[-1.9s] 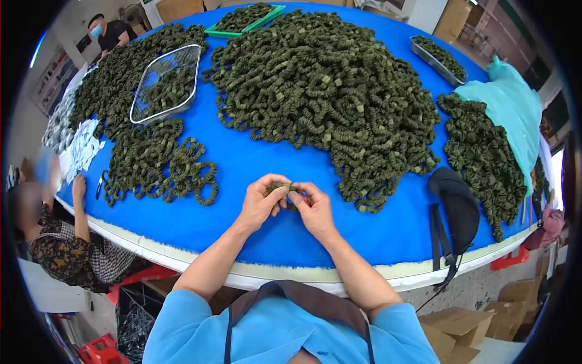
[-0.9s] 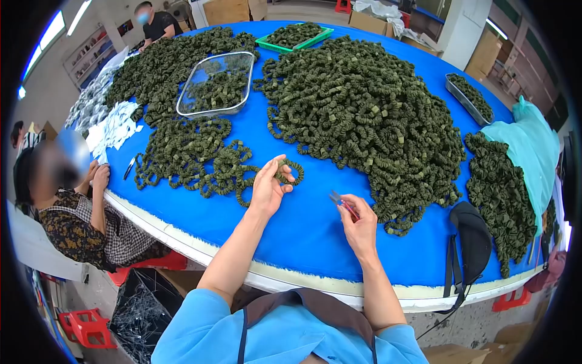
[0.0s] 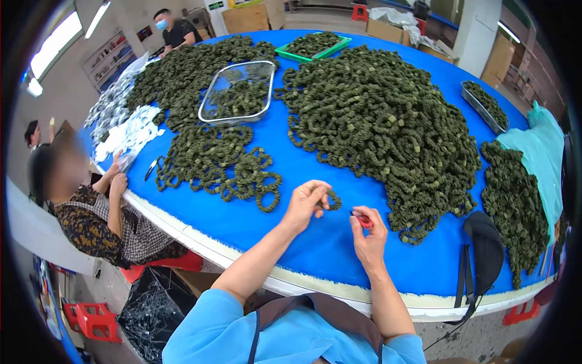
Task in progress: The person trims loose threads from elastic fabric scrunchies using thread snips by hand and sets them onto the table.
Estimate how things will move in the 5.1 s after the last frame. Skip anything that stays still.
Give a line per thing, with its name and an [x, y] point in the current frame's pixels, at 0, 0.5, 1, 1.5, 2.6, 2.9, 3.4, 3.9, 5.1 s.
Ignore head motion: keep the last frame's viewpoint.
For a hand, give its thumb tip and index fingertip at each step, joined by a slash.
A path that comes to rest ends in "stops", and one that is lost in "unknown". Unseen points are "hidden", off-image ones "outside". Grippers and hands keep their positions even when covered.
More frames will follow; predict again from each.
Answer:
olive green scrunchie: [328, 200] [331, 202] [339, 216] hidden [330, 198] [341, 214] [341, 223] [343, 231] [250, 163]
left hand: [324, 185]/[328, 186] [328, 188]/[334, 190] [344, 213]/[351, 210] [333, 199]/[335, 194] [328, 191]/[334, 184] [341, 209]/[348, 199] [343, 212]/[343, 213] [341, 207]/[347, 204] [273, 170]/[265, 160]
right hand: [348, 222]/[351, 211] [345, 220]/[345, 213] [353, 218]/[351, 217] [359, 215]/[357, 207] [365, 209]/[366, 197] [353, 214]/[355, 204] [349, 220]/[348, 218] [352, 215]/[350, 215] [345, 220]/[344, 213]

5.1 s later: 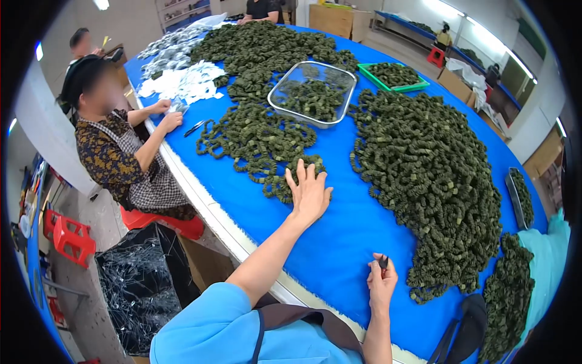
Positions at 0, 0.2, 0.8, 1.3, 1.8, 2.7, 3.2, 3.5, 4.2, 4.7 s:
red thread snips: [383, 264] [381, 264] [374, 267] [375, 266] [388, 265] [393, 265] [396, 269] [396, 266] [396, 273] [399, 272]
olive green scrunchie: hidden hidden hidden [384, 184] [373, 246] [382, 261] [378, 266] [372, 266] [386, 257] [378, 263]
left hand: [329, 187]/[325, 173] [337, 190]/[331, 174] [361, 195]/[365, 184] [383, 188]/[383, 179] [371, 241]/[373, 234] [376, 259]/[378, 254] [375, 256]/[380, 252] [379, 255]/[383, 256] [379, 254]/[381, 243] [378, 250]/[382, 241]
right hand: [377, 262]/[378, 254] [372, 263]/[373, 256] [366, 267]/[367, 259] [367, 268]/[366, 261] [373, 263]/[388, 249] [382, 261]/[387, 253] [391, 262]/[388, 261] [392, 262]/[388, 263] [388, 263]/[389, 261] [389, 262]/[392, 257]

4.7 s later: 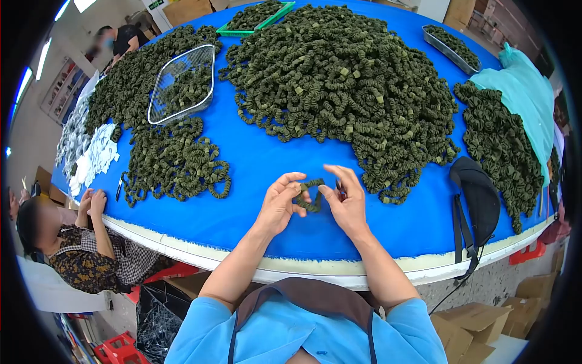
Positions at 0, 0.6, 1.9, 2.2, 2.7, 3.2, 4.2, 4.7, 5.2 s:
red thread snips: [341, 191] [334, 189] [326, 201] [337, 191] [332, 191] [327, 189] [319, 196] [322, 195] [345, 177]
olive green scrunchie: [311, 196] [308, 202] [309, 189] [312, 193] [312, 198] [194, 176] hidden hidden hidden
olive green scrunchie: hidden hidden hidden hidden hidden hidden hidden [274, 101] [316, 184]
left hand: [301, 183]/[302, 172] [307, 188]/[310, 179] [304, 188]/[300, 171] [305, 192]/[303, 171] [307, 193]/[310, 184] [201, 174]/[194, 164] [265, 86]/[263, 76] [264, 98]/[264, 93] [306, 182]/[306, 171]
right hand: [322, 187]/[321, 180] [318, 190]/[315, 189] [310, 200]/[309, 189] [319, 187]/[318, 181] [319, 193]/[318, 183] [315, 193]/[314, 184] [309, 198]/[306, 193] [313, 199]/[308, 195] [333, 177]/[327, 169]

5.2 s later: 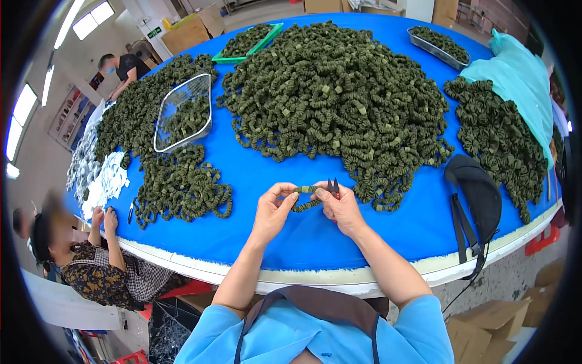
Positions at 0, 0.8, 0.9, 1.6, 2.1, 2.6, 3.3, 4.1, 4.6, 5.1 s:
red thread snips: [333, 189] [319, 210] [322, 208] [326, 203] [324, 204] [330, 193] [324, 198] [324, 197] [320, 200] [319, 197]
olive green scrunchie: [306, 198] [300, 192] [299, 193] [302, 205] [306, 203] [310, 201] [307, 210] [278, 195] [200, 183] hidden
left hand: [296, 197]/[296, 188] [296, 198]/[293, 184] [292, 197]/[290, 183] [302, 210]/[301, 194] [305, 205]/[305, 204] [303, 203]/[307, 199] [303, 205]/[306, 205] [277, 198]/[280, 191] [210, 192]/[202, 183] [216, 165]/[214, 157]
right hand: [321, 190]/[316, 184] [305, 208]/[304, 200] [305, 210]/[303, 199] [314, 203]/[311, 196] [314, 202]/[311, 197] [319, 198]/[318, 194] [314, 204]/[312, 201] stops

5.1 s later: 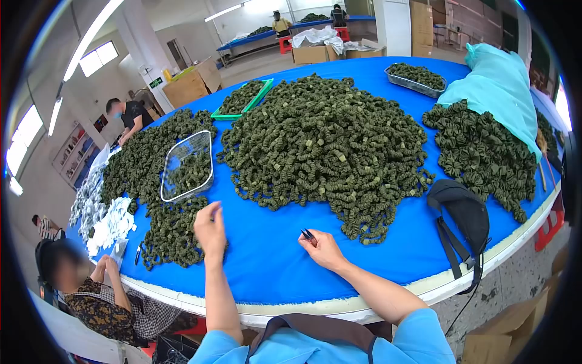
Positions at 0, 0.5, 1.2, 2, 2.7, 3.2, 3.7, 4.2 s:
red thread snips: [309, 238] [313, 233] [318, 230] [318, 234] [318, 233] [325, 226] [317, 235] [320, 229]
olive green scrunchie: hidden [300, 136] [301, 246] [302, 248] [301, 248] [307, 241] [304, 249] [302, 243]
left hand: [218, 213]/[217, 206] [305, 147]/[309, 139] [298, 245]/[295, 237] [296, 241]/[297, 232] [297, 245]/[297, 237] [298, 242]/[295, 227] [296, 243]/[296, 228] [294, 238]/[295, 224]
right hand: [302, 243]/[302, 242] [305, 238]/[305, 239] [309, 231]/[304, 234] [304, 238]/[304, 238] [305, 238]/[306, 239] [313, 230]/[312, 229] [305, 236]/[304, 234] [308, 233]/[307, 234]

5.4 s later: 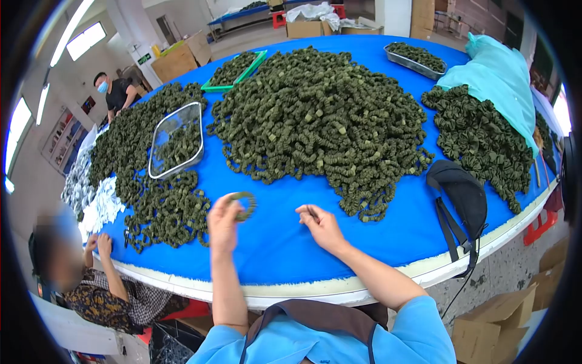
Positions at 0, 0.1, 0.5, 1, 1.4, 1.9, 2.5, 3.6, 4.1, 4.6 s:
red thread snips: [312, 214] [307, 219] [305, 214] [320, 203] [318, 206] [320, 204] [327, 199] [318, 210] [317, 218] [318, 214]
olive green scrunchie: [241, 207] [217, 209] stops
olive green scrunchie: hidden hidden hidden [286, 172] [297, 216] [294, 220] [299, 222] [303, 225] [300, 214] [306, 215]
left hand: [238, 205]/[235, 194] [223, 202]/[218, 192] [280, 146]/[277, 134] [275, 166]/[274, 155] [288, 206]/[285, 192] [285, 210]/[288, 207] [291, 215]/[293, 215] [296, 220]/[298, 215] [292, 212]/[289, 196] [299, 216]/[299, 200]
right hand: [303, 215]/[298, 210] [300, 219]/[295, 216] [297, 217]/[292, 215] [309, 203]/[302, 201] [305, 210]/[302, 203] [306, 215]/[307, 204] [314, 210]/[318, 199] [305, 215]/[304, 212] [301, 215]/[299, 208] [303, 217]/[301, 213]

